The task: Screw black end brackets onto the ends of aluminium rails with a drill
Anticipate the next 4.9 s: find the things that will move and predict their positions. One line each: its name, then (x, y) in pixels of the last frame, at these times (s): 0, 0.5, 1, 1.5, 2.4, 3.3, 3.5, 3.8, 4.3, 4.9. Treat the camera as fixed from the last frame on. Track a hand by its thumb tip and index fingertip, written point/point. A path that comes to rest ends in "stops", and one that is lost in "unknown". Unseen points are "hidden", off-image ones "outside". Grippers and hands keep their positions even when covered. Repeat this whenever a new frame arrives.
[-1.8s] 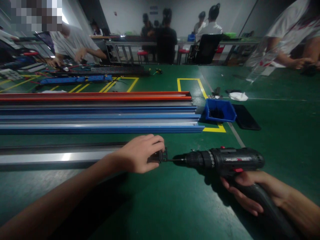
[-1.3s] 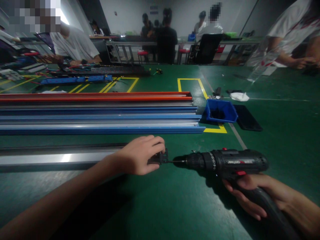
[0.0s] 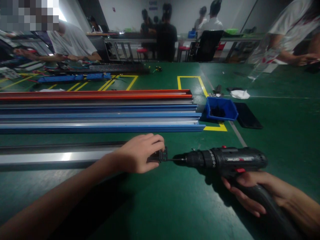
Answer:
right hand: (241, 181)/(229, 185) (241, 181)/(231, 186) (240, 181)/(230, 186) (240, 181)/(229, 185) (240, 182)/(228, 187) (241, 183)/(231, 189) (240, 182)/(231, 189) (238, 181)/(231, 189) (238, 181)/(224, 189) (237, 180)/(232, 195)

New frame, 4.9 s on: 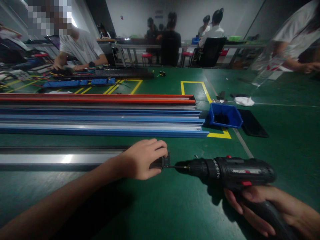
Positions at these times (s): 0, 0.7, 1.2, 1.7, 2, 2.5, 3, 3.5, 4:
right hand: (244, 193)/(238, 210) (243, 192)/(240, 209) (245, 195)/(238, 205) (246, 195)/(239, 204) (246, 196)/(241, 205) (243, 193)/(241, 211) (246, 196)/(239, 204) (246, 196)/(235, 202) (246, 195)/(234, 201)

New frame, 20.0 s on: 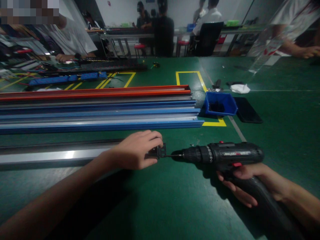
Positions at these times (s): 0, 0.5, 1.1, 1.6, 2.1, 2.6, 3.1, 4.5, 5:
right hand: (237, 173)/(221, 178) (238, 174)/(221, 178) (238, 174)/(222, 177) (238, 173)/(222, 177) (239, 175)/(223, 180) (238, 175)/(225, 181) stops

